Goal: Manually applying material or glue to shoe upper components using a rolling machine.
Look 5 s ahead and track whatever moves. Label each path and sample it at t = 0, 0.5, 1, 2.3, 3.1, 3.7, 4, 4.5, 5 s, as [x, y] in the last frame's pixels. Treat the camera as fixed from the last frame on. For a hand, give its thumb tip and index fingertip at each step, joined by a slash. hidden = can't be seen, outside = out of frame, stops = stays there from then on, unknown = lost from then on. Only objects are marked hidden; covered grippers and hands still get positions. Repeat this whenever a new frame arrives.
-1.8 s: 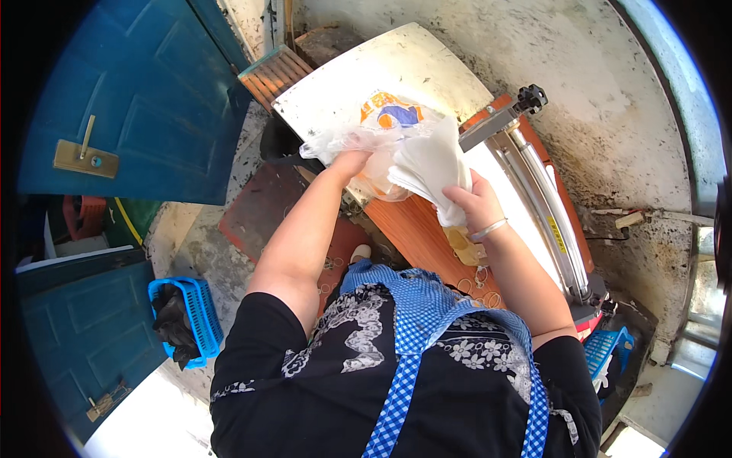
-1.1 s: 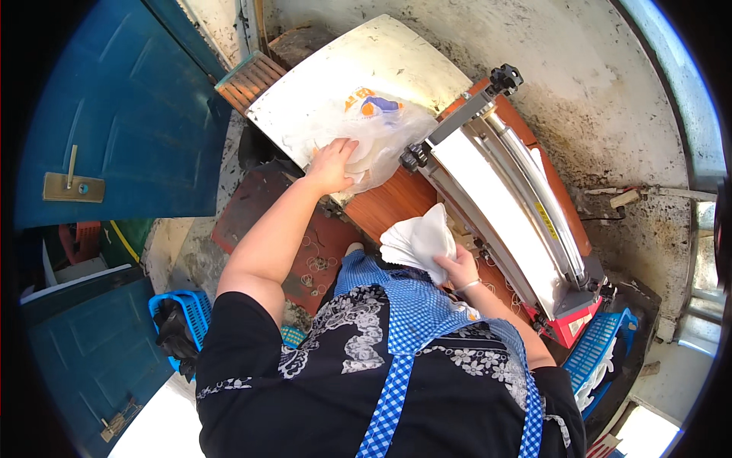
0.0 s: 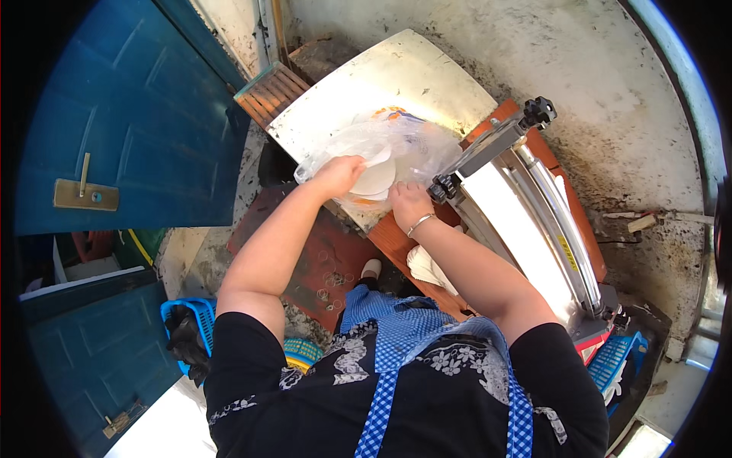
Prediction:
printed plastic bag: [387, 149] [396, 149] [417, 144] [388, 154] stops
stack of white shoe pieces: [374, 174] [381, 171] [371, 164] [472, 285] [493, 250] [474, 245] [493, 239] [466, 211] [495, 225]
white shoe upper piece: hidden hidden hidden [536, 253] [522, 218] [543, 234] hidden hidden hidden
left hand: [367, 175]/[364, 166] [371, 185]/[376, 171] [357, 128]/[366, 134] [484, 274]/[490, 260] [508, 232]/[500, 229] [465, 231]/[468, 216] [498, 210]/[483, 210] [458, 198]/[458, 189] [505, 200]/[486, 199]
right hand: [401, 200]/[399, 192] [406, 203]/[395, 179] [411, 205]/[405, 185] [553, 260]/[553, 247] [551, 191]/[553, 190] [543, 260]/[550, 249] [551, 196]/[556, 190] [531, 270]/[535, 261] [529, 188]/[531, 189]

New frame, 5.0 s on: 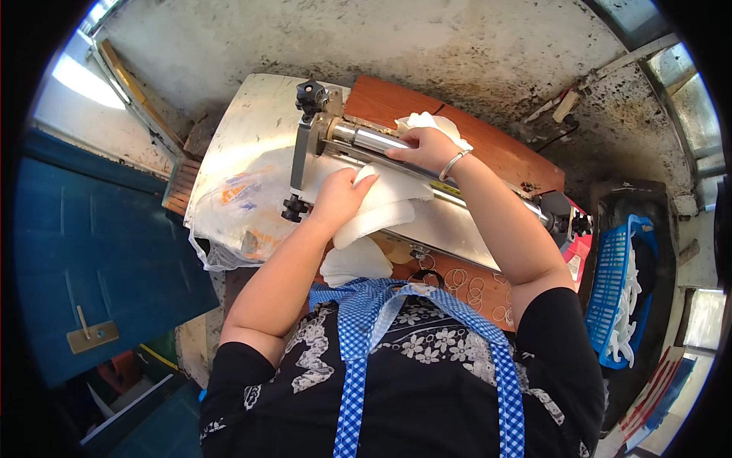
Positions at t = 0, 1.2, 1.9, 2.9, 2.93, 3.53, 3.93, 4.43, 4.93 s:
stack of white shoe pieces: [380, 206] [385, 228] [367, 226] hidden hidden hidden hidden hidden hidden
white shoe upper piece: hidden hidden hidden [403, 140] [394, 160] [391, 247] [394, 178] [421, 196] hidden
left hand: [374, 179]/[360, 187] [374, 195]/[378, 212] [361, 196]/[360, 196] [341, 233]/[337, 222] [332, 252]/[331, 238] [372, 261]/[370, 250] [390, 171]/[389, 173] [344, 261]/[338, 247] [344, 267]/[341, 261]
right hand: [394, 152]/[405, 149] [411, 144]/[416, 131] [419, 161]/[422, 152] [421, 165]/[416, 158] [425, 191]/[417, 184] [422, 241]/[423, 229] [405, 121]/[414, 130] [438, 226]/[431, 216] [441, 163]/[449, 158]

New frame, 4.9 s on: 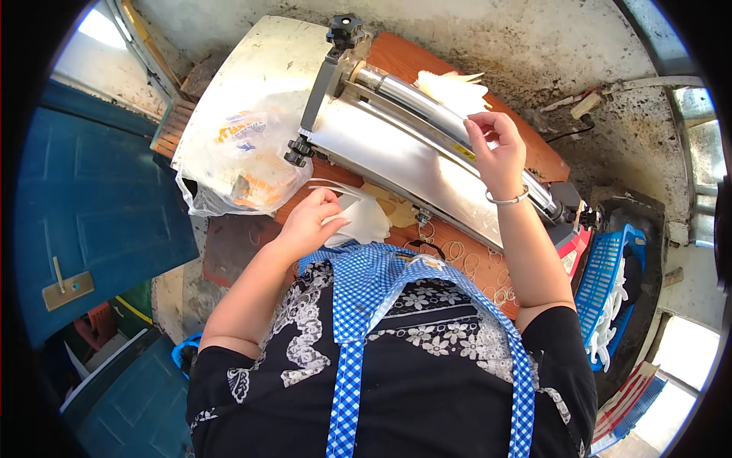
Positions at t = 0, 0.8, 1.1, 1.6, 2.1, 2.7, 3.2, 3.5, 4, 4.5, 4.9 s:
small stack of white shoe pieces: [339, 190] [327, 181] [380, 218] [391, 228] [345, 181] [385, 154] [393, 139] hidden hidden hidden hidden
white shoe upper piece: hidden [403, 180] [393, 166] [416, 173] hidden hidden hidden hidden hidden hidden hidden
small stack of white shoe pieces: hidden hidden hidden hidden hidden hidden hidden hidden hidden [363, 221] [385, 202]
left hand: [342, 221]/[340, 215] [282, 156]/[295, 149] [361, 195]/[358, 192] [384, 199]/[382, 199] [316, 181]/[313, 177] [356, 133]/[350, 129] [365, 155]/[374, 142] [346, 167]/[345, 151] [339, 220]/[333, 206] [342, 211]/[340, 209] [359, 179]/[358, 183]
right hand: [464, 127]/[473, 124] [433, 191]/[431, 187] [429, 184]/[426, 181] [445, 132]/[452, 114] [445, 199]/[439, 183] [446, 89]/[447, 84] [431, 113]/[439, 101] [436, 122]/[433, 112] [435, 185]/[439, 176] [379, 231]/[377, 195] [410, 168]/[413, 167]

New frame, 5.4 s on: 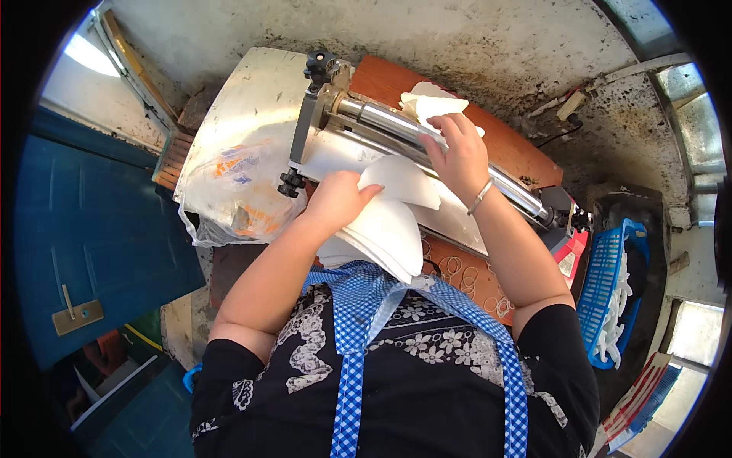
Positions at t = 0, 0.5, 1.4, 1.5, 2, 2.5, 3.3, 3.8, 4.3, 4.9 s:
small stack of white shoe pieces: [383, 229] [339, 205] [342, 212] [345, 216] [369, 205] [394, 190] [398, 174] hidden hidden hidden
white shoe upper piece: hidden hidden [402, 184] [427, 171] hidden hidden hidden hidden hidden hidden
white shoe upper piece: hidden hidden hidden hidden hidden hidden hidden hidden [396, 183] [418, 192]
left hand: [382, 189]/[358, 193] [314, 190]/[311, 186] [322, 188]/[314, 188] [327, 194]/[314, 190] [353, 192]/[346, 178] [379, 158]/[360, 158] [381, 156]/[361, 159] [381, 153]/[366, 145] [361, 172]/[353, 156] [301, 179]/[304, 172]
right hand: [425, 137]/[434, 125] [428, 228]/[420, 213] [422, 221]/[417, 208] [438, 192]/[438, 179] [419, 149]/[419, 141] [411, 125]/[416, 124] [401, 113]/[409, 121] [412, 95]/[416, 96] [414, 198]/[417, 180] [438, 227]/[437, 216]

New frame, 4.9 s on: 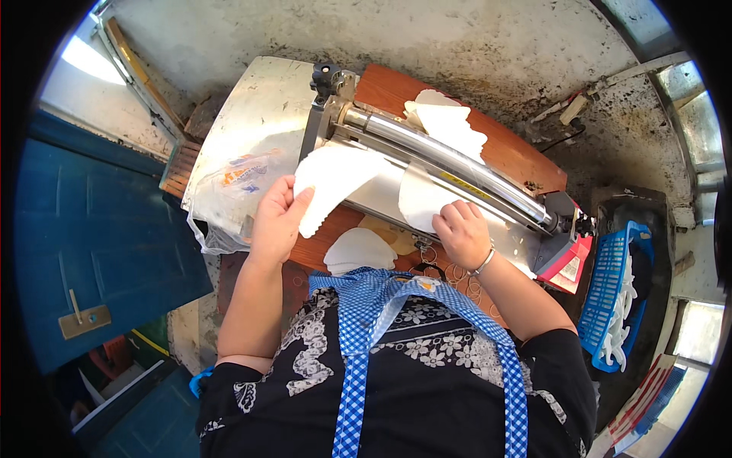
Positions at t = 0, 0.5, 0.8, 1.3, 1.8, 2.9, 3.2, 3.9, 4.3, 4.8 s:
thick stack of white shoe pieces: [359, 251] [359, 251] [359, 251] [350, 246] [381, 250] [360, 224] [372, 228] [374, 228] [374, 206] [368, 220]
white shoe upper piece: [332, 181] [409, 114] [412, 197] hidden hidden hidden hidden hidden hidden hidden
white shoe upper piece: hidden hidden hidden hidden [391, 191] [421, 181] hidden hidden hidden hidden
left hand: [308, 188]/[310, 182] [367, 164]/[353, 155] [349, 255]/[341, 237] [334, 236]/[327, 220] [367, 205]/[361, 218] [325, 184]/[321, 187] [355, 190]/[346, 189] [365, 199]/[350, 200] [366, 187]/[349, 173] [346, 204]/[344, 201]
right hand: [443, 234]/[441, 223] [420, 109]/[429, 104] [431, 228]/[426, 216] [386, 233]/[396, 206] [412, 189]/[421, 181] [433, 208]/[429, 199] [399, 220]/[400, 205] [417, 194]/[430, 166] [424, 119]/[431, 114] [422, 195]/[427, 180]

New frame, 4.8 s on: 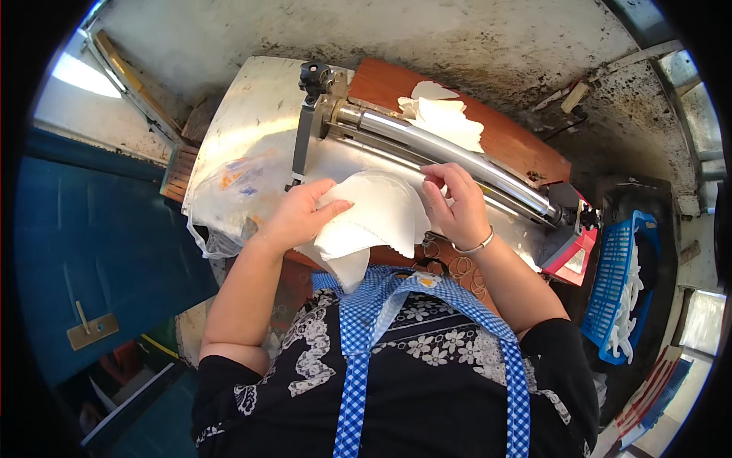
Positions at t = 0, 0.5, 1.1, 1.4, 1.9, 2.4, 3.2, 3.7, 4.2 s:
thick stack of white shoe pieces: [368, 220] [373, 221] [371, 241] [360, 257] [365, 243] [382, 239] [381, 220] [379, 222] [374, 261]
white scalloped shoe piece: hidden hidden [435, 176] [383, 211] [396, 194] [405, 204] [409, 174] [422, 109] hidden
left hand: [346, 204]/[344, 200] [358, 214]/[354, 199] [356, 226]/[365, 202] [350, 233]/[363, 223] [363, 221]/[360, 206] [383, 232]/[387, 215] [379, 171]/[384, 188] [386, 188]/[389, 195] [356, 263]/[362, 253]
right hand: [424, 192]/[428, 176] [396, 199]/[396, 195] [458, 166]/[452, 169] [414, 195]/[416, 199] [432, 179]/[434, 182] [425, 187]/[431, 183] [412, 120]/[425, 133] [428, 114]/[438, 113] [443, 109]/[426, 84]

